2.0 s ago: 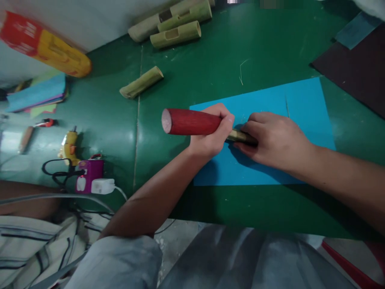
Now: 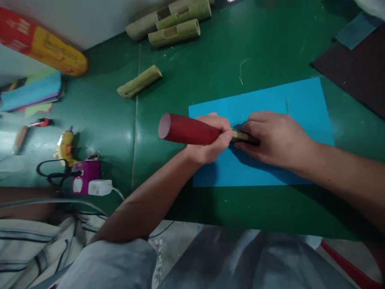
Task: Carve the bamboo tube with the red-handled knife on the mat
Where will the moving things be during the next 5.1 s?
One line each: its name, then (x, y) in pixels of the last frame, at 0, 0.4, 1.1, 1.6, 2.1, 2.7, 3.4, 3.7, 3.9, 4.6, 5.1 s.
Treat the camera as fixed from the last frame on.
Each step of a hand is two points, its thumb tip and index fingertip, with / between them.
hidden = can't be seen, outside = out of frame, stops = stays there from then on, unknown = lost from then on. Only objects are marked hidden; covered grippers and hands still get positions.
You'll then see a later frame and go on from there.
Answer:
red-handled carving knife: (197, 132) (198, 129) (205, 133) (196, 134) (198, 129) (199, 133) (196, 127) stops
left hand: (239, 128)/(222, 141) (240, 115)/(227, 132) (242, 120)/(230, 133) (235, 125)/(222, 141) (239, 116)/(227, 133) (239, 121)/(229, 135) (239, 117)/(226, 132) (242, 117)/(226, 133) (241, 116)/(226, 133) (237, 115)/(226, 132) (236, 112)/(229, 129)

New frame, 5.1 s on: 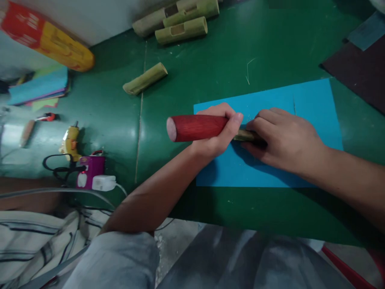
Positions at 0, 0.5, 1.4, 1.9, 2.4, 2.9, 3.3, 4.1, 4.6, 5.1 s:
red-handled carving knife: (203, 127) (207, 134) (210, 120) (198, 119) (207, 115) (201, 118) (207, 119) (207, 117) (209, 119) (208, 111)
left hand: (243, 112)/(234, 129) (249, 117)/(236, 133) (248, 116)/(232, 131) (241, 107)/(227, 129) (249, 108)/(232, 129) (245, 107)/(229, 129) (246, 110)/(234, 128) (251, 107)/(233, 129) (242, 124)/(229, 138) (244, 110)/(233, 128)

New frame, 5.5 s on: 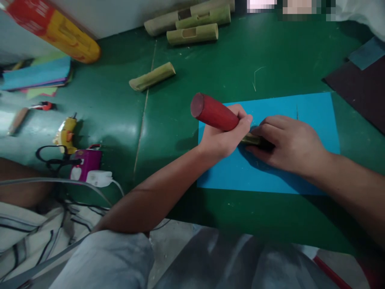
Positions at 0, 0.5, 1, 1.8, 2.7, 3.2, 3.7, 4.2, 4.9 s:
red-handled carving knife: (219, 116) (218, 113) (219, 123) (217, 118) (219, 124) (218, 117) (216, 121) (219, 118) (216, 116)
left hand: (255, 114)/(241, 131) (252, 115)/(240, 130) (252, 128)/(236, 139) (253, 129)/(238, 141) (255, 127)/(237, 139) (258, 114)/(239, 130) (259, 124)/(236, 138) (256, 115)/(240, 130) (249, 127)/(234, 138)

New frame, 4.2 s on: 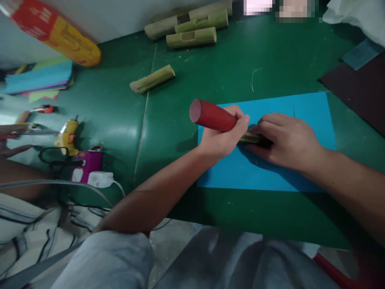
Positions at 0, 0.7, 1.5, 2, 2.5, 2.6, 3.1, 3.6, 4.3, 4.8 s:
left hand: (253, 114)/(238, 130) (247, 126)/(232, 138) (252, 114)/(238, 130) (253, 120)/(238, 133) (251, 118)/(236, 132) (253, 117)/(238, 132) (256, 121)/(240, 134) (252, 117)/(239, 132) (254, 117)/(238, 131) (252, 121)/(237, 133)

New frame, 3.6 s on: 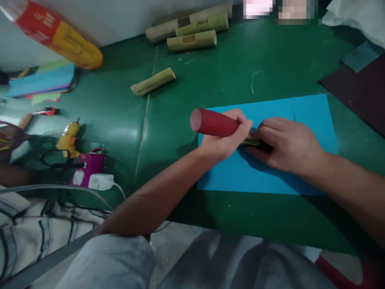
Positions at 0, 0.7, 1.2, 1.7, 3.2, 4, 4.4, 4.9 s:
red-handled carving knife: (219, 124) (220, 121) (221, 121) (217, 121) (220, 120) (217, 128) (219, 125) (216, 134)
left hand: (253, 120)/(239, 134) (255, 120)/(239, 134) (253, 123)/(238, 135) (253, 119)/(239, 133) (251, 117)/(239, 131) (249, 133)/(234, 144) (252, 119)/(238, 134) (250, 128)/(235, 142)

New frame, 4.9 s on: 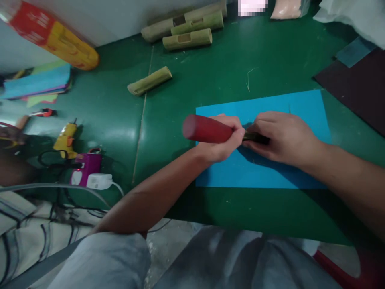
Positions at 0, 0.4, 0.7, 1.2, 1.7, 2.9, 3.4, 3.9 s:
red-handled carving knife: (212, 131) (205, 133) (210, 124) (206, 125) (208, 126) (209, 121) (208, 114) (210, 121)
left hand: (246, 124)/(231, 139) (243, 113)/(238, 119) (253, 117)/(238, 127) (240, 116)/(237, 128) (242, 119)/(238, 131) (243, 117)/(233, 132) (242, 125)/(230, 136) (244, 120)/(232, 133)

